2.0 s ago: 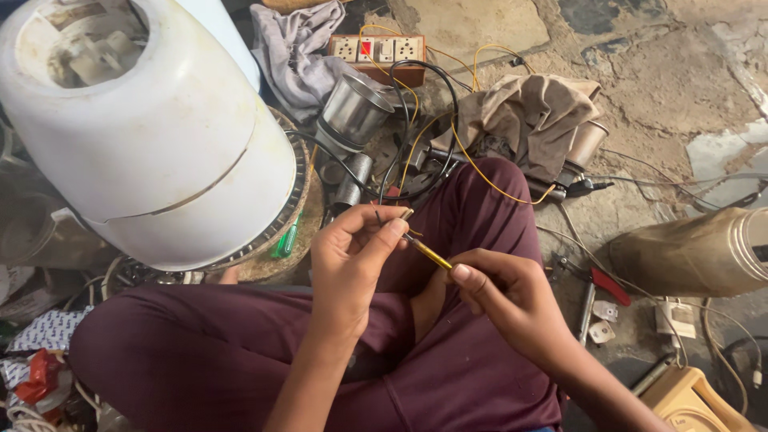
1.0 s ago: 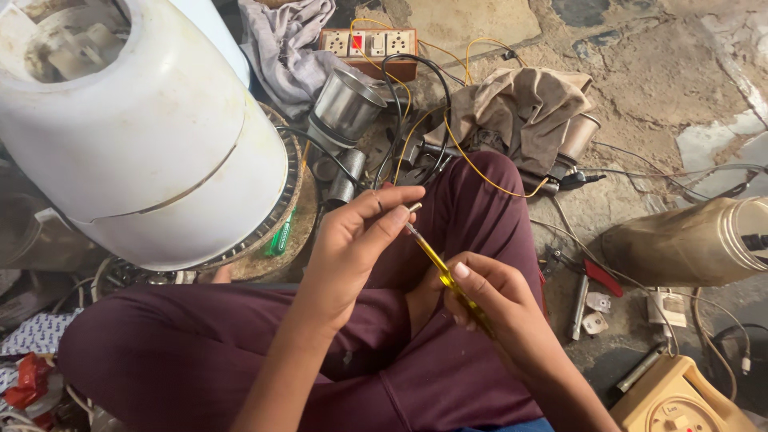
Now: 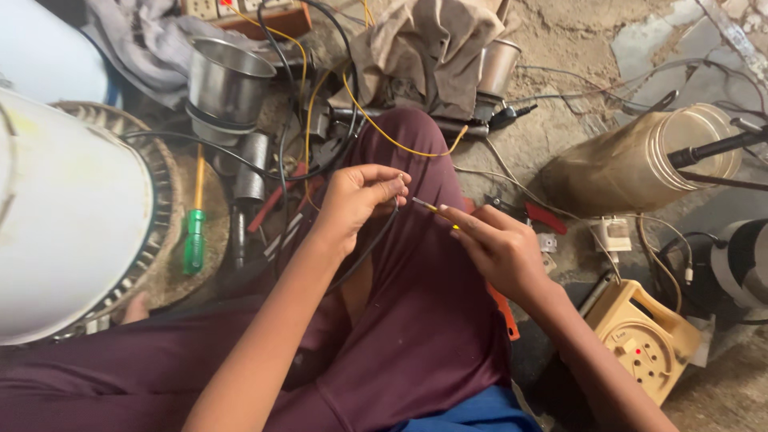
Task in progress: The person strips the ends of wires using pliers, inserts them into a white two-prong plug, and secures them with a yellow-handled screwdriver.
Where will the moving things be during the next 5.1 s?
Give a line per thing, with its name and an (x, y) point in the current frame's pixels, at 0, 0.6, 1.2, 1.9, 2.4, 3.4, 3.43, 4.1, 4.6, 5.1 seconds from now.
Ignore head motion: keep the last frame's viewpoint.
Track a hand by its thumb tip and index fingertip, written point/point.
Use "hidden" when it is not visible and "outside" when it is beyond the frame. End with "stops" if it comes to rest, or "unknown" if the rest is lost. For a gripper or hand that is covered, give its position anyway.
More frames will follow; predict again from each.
yellow-handled screwdriver: (448, 217) (439, 210) (439, 209) (438, 218) (444, 236) (553, 275) stops
black power cord: (283, 192) (288, 193) (288, 196) (284, 203) (293, 194) (297, 190) (297, 191) (266, 209) (266, 213) (257, 216)
metal plug pin: (400, 182) (402, 189) (402, 189) (395, 192) (390, 204) (402, 261) (404, 264) (403, 295) (396, 298) (395, 294)
metal plug pin: hidden hidden hidden hidden hidden hidden hidden (437, 239) (408, 263) (431, 243)
left hand: (401, 182)/(406, 179) (402, 182)/(406, 185) (402, 182)/(405, 184) (394, 182)/(397, 185) (397, 180)/(401, 177) (380, 262)/(380, 247) (381, 263)/(381, 249) (387, 279)/(383, 276) (383, 278)/(380, 277) (372, 296)/(373, 278)
right hand: (455, 234)/(441, 207) (446, 226)/(431, 199) (444, 228)/(429, 202) (434, 211)/(415, 201) (459, 223)/(432, 221) (497, 229)/(495, 216) (493, 226)/(493, 214) (457, 227)/(440, 228) (404, 276)/(396, 259) (414, 272)/(408, 260)

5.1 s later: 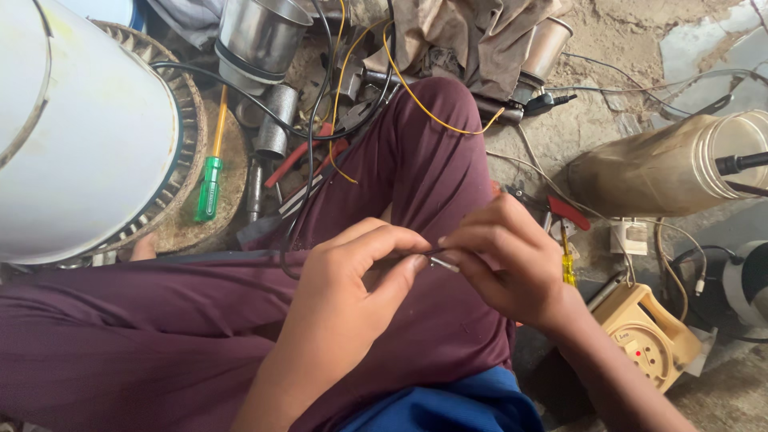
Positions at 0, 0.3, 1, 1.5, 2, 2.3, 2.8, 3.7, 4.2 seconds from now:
black power cord: (310, 162) (306, 165) (298, 172) (289, 172) (287, 171) (284, 172) (285, 172) (298, 172) (292, 172)
metal plug pin: (444, 264) (441, 252) (419, 237) (408, 233) (407, 228) (398, 228) (412, 215) (424, 209) (416, 208)
metal plug pin: (475, 219) (485, 211) (455, 237) (447, 236) (443, 234) (436, 236) (435, 226) (433, 210) (429, 206)
left hand: (419, 263)/(422, 245) (418, 261)/(413, 250) (414, 253)/(407, 257) (405, 250)/(403, 244) (404, 256)/(405, 243) (397, 242)/(396, 245) (401, 257)/(399, 219) (425, 253)/(426, 197) (420, 242)/(422, 196)
right hand: (459, 245)/(458, 232) (482, 219)/(467, 211) (468, 234)/(472, 219) (462, 232)/(466, 218) (458, 230)/(461, 217) (450, 237)/(454, 223) (441, 232)/(450, 202) (442, 220)/(445, 194) (446, 214)/(447, 199)

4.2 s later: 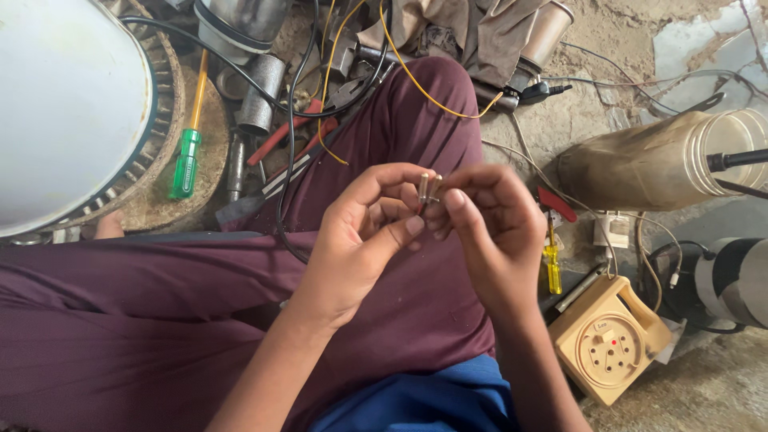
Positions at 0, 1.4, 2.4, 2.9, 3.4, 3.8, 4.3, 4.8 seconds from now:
yellow-handled screwdriver: (551, 257) (551, 257) (566, 256) (503, 191) (495, 185) (493, 185) (492, 186) (479, 185)
black power cord: (292, 142) (294, 142) (319, 135) (301, 117) (308, 114) (301, 117) (293, 121) (280, 126)
metal plug pin: (422, 187) (432, 198) (433, 177) (415, 152) (416, 150) (411, 150) (412, 157) (408, 160)
metal plug pin: (436, 186) hidden (439, 179) (422, 154) (423, 152) (417, 152) (417, 159) (415, 161)
left hand: (426, 224)/(429, 175) (429, 239)/(445, 184) (437, 180)/(455, 172) (419, 161)/(428, 154) (423, 161)/(428, 146) (417, 160)/(425, 150) (415, 166)/(423, 158) (410, 165)/(418, 160)
right hand: (453, 196)/(454, 180) (447, 209)/(440, 221) (552, 268)/(568, 272) (496, 212)/(490, 180) (490, 201)/(483, 181) (488, 201)/(482, 181) (478, 205)/(481, 180) (471, 201)/(480, 179)

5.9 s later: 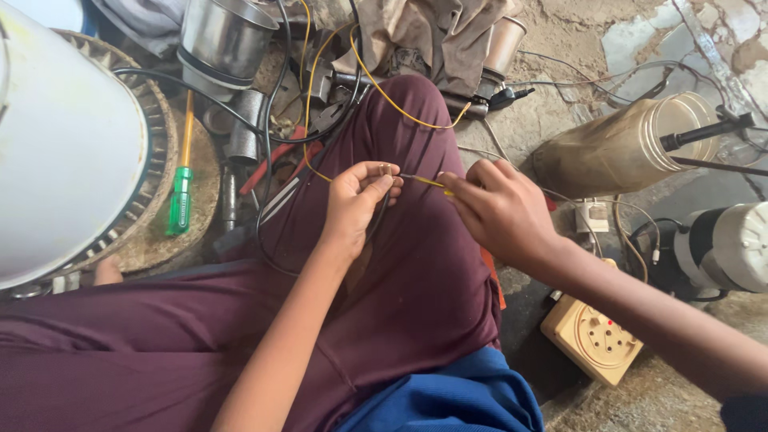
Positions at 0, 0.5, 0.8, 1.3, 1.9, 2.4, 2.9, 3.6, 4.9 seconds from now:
yellow-handled screwdriver: (444, 188) (435, 197) (433, 196) (431, 196) (418, 186) (407, 180) (421, 202) (539, 279) (511, 310)
black power cord: (268, 164) (263, 160) (263, 160) (262, 163) (260, 160) (253, 161) (250, 169) (270, 156) (272, 149)
metal plug pin: (385, 172) (378, 168) (379, 170) (379, 171) (374, 166) (368, 161) (367, 167) (386, 170) (395, 177)
metal plug pin: hidden (384, 170) hidden hidden hidden hidden hidden hidden (396, 186)
left hand: (390, 176)/(395, 170) (386, 176)/(391, 168) (386, 175)/(391, 169) (385, 177)/(392, 169) (379, 172)/(385, 164) (375, 169)/(380, 159) (373, 173)/(379, 165) (385, 179)/(390, 166) (390, 183)/(392, 170)
right hand: (451, 202)/(442, 183) (440, 205)/(431, 186) (440, 206)/(429, 186) (441, 209)/(430, 185) (422, 196)/(426, 196) (417, 195)/(426, 179) (422, 181)/(421, 203) (523, 251)/(534, 252) (518, 231)/(524, 229)

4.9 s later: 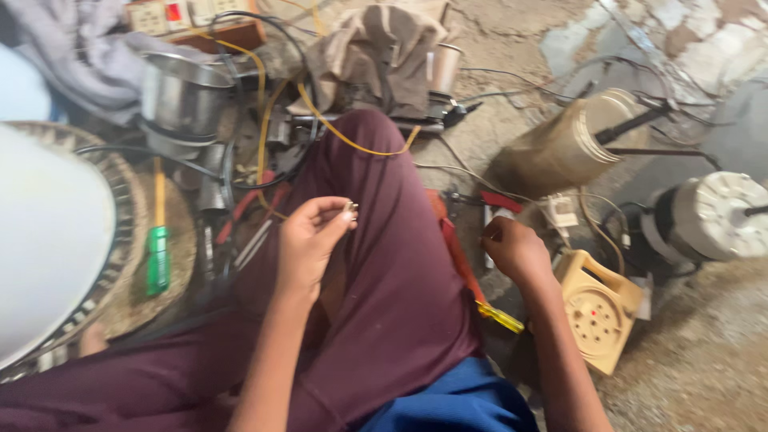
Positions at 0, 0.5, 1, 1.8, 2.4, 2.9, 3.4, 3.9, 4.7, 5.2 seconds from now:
black power cord: (227, 198) (239, 191) (234, 203) (216, 213) (217, 212) (222, 214) (213, 213) (202, 214) (202, 214) (208, 210)
metal plug pin: (350, 208) (359, 214) (342, 208) (311, 196) (320, 201) (321, 200) (315, 206) (285, 206) (286, 211) hidden
metal plug pin: (353, 216) (357, 225) (353, 210) (326, 195) (333, 208) (323, 206) (312, 204) (300, 202) (297, 207) (301, 210)
white plug casing half: (503, 216) (503, 226) (375, 196) (326, 222) (334, 224) (335, 220) (325, 234) (302, 232) stops
left hand: (347, 214)/(347, 201) (352, 216)/(356, 202) (344, 212)/(344, 196) (312, 208)/(309, 197) (323, 213)/(322, 204) (323, 212)/(329, 207) (327, 213)/(326, 208) (296, 209)/(294, 213) stops
right hand: (483, 241)/(489, 237) (501, 231)/(520, 225) (385, 200)/(383, 177) (335, 209)/(329, 198) (338, 200)/(341, 201) (336, 199)/(337, 193) (324, 203)/(328, 197) (303, 241)/(310, 219) (309, 244)/(300, 223) (312, 247)/(298, 228)

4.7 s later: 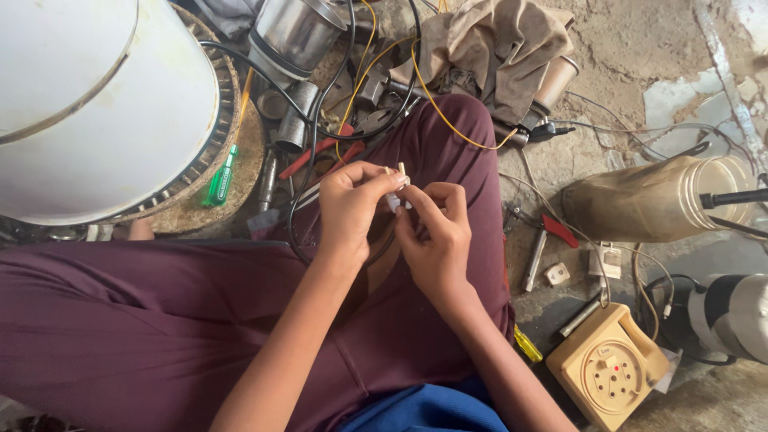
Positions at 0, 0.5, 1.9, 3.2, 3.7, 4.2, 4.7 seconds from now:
black power cord: (313, 150) (318, 148) (317, 153) (317, 156) (323, 156) (349, 154) (345, 147)
metal plug pin: (389, 173) hidden (400, 171) (411, 182) (431, 182) (450, 182) (445, 196)
metal plug pin: (401, 172) (400, 176) (417, 172) (425, 184) (449, 192) (455, 196) (454, 206)
white plug casing half: (396, 200) (396, 202) (408, 192) (416, 210) (412, 207) hidden hidden
left hand: (396, 173)/(396, 177) (393, 176)/(394, 179) (403, 183)/(406, 168) (417, 194)/(411, 176) (412, 170)/(412, 171) (421, 214)/(418, 211) (400, 226)/(397, 212)
right hand: (402, 211)/(404, 188) (401, 215)/(397, 192) (418, 185)/(420, 178) (427, 186)/(433, 181) (453, 192)/(458, 183) (468, 188)/(475, 182) (458, 179)/(448, 174)

